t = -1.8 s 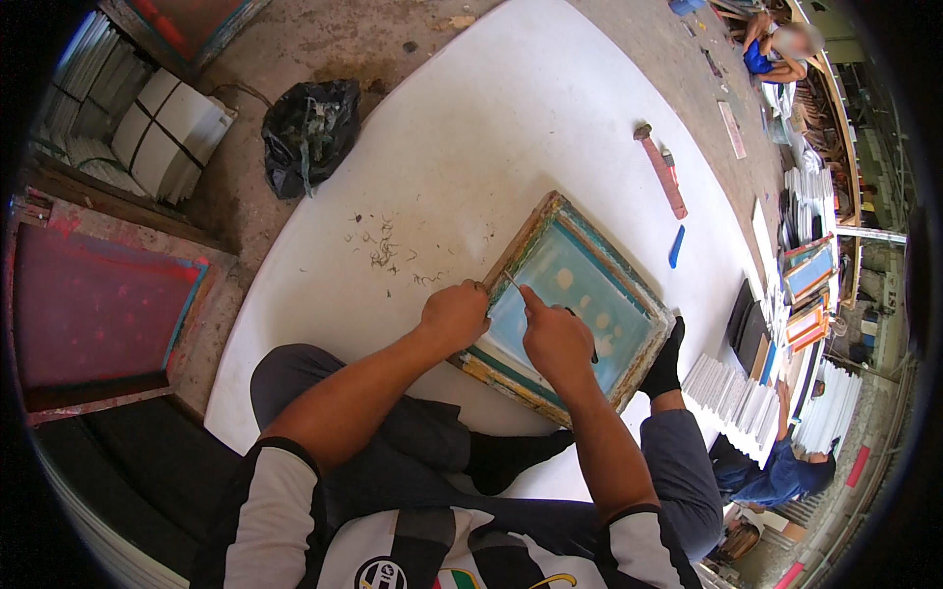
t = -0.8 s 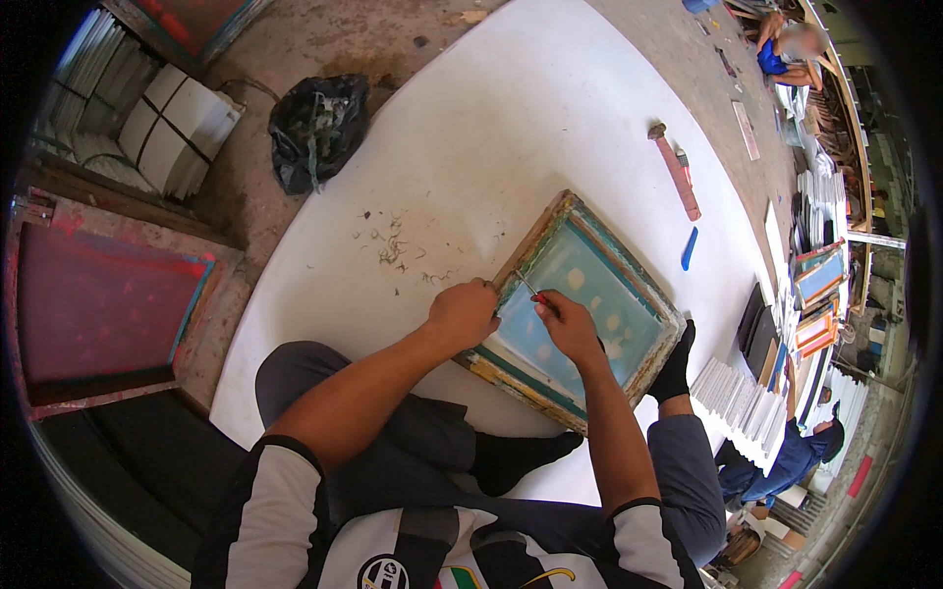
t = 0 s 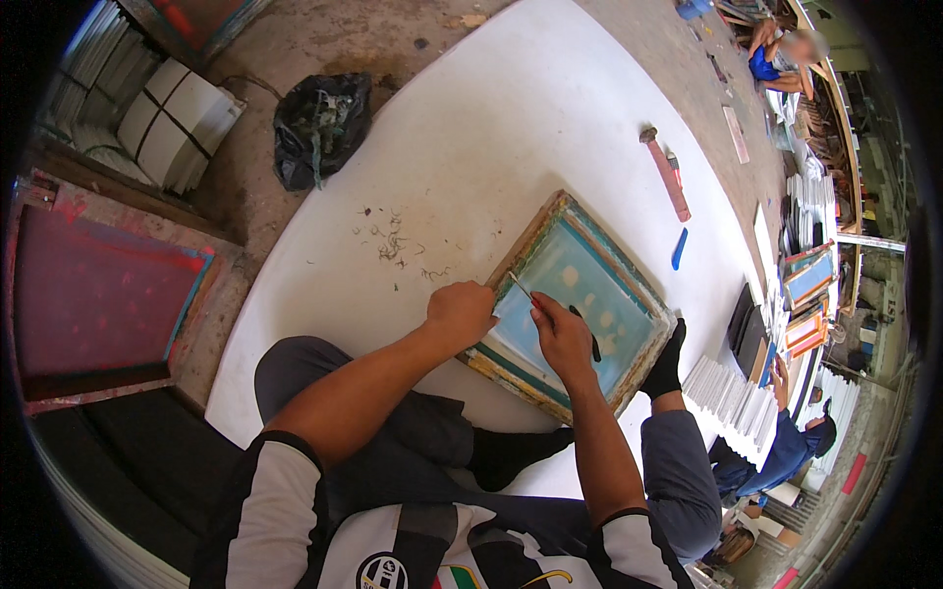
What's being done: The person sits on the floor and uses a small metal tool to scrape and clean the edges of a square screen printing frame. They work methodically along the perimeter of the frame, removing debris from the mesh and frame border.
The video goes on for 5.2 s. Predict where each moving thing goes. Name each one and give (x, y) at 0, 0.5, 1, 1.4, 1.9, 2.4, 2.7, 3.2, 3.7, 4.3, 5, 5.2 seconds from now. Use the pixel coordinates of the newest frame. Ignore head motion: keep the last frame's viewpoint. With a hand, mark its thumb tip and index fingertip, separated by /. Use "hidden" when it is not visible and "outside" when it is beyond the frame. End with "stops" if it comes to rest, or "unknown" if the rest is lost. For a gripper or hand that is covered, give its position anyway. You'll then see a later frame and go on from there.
right hand: (535, 312)/(536, 295) (534, 305)/(532, 294) (534, 305)/(531, 285) (535, 302)/(531, 281) (531, 315)/(528, 296) (529, 316)/(528, 297) (529, 316)/(530, 299) (523, 317)/(527, 297) (524, 311)/(519, 297) (534, 303)/(528, 283) (521, 323)/(522, 303) (521, 325)/(522, 304)

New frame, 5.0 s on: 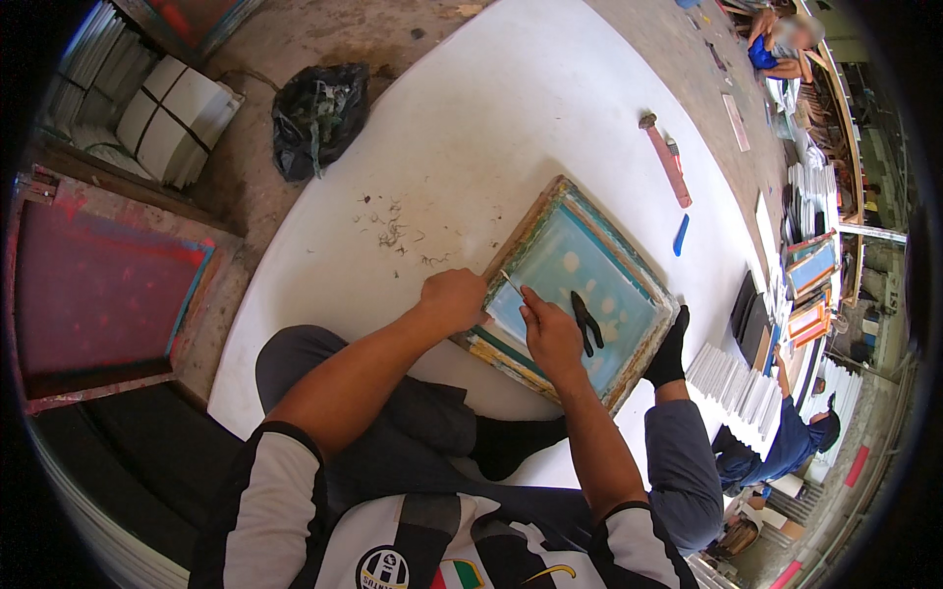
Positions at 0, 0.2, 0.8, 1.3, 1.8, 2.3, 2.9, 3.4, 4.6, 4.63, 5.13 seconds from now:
small red-handled metal screwdriver: (520, 293) (521, 295) (518, 295) (519, 302) (520, 299) (517, 300) (515, 306) (513, 307) stops
right hand: (524, 310)/(524, 289) (524, 311)/(525, 290) (519, 308)/(517, 293) (528, 297)/(509, 302) (523, 313)/(524, 297) (519, 318)/(523, 297) (519, 306)/(505, 304) (516, 319)/(515, 304) (515, 312)/(500, 311) (514, 314)/(502, 310) (513, 329)/(515, 310)

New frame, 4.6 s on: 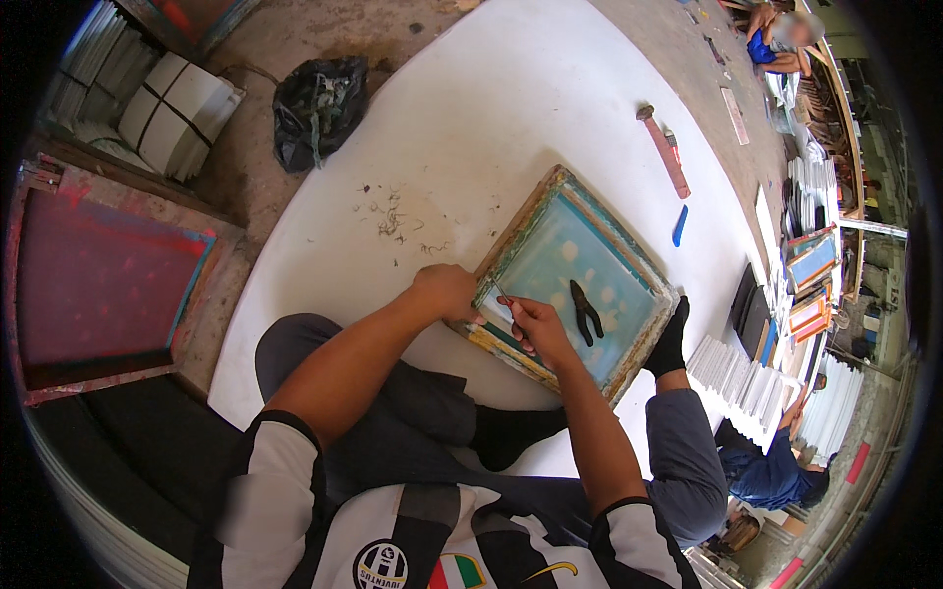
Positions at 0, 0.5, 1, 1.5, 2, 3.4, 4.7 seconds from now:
small red-handled metal screwdriver: (507, 302) (507, 300) (504, 302) (501, 304) (490, 304) stops
left hand: (480, 325)/(456, 299) (476, 328)/(455, 303) (478, 327)/(457, 304) (480, 323)/(445, 311) (474, 318)/(438, 310) (462, 339)/(428, 278) (446, 307)/(436, 300)
right hand: (512, 302)/(500, 299) (511, 317)/(513, 299) (508, 309)/(502, 298) (506, 313)/(503, 298) (494, 315)/(501, 304) (495, 320)/(490, 300) (492, 331)/(491, 303)

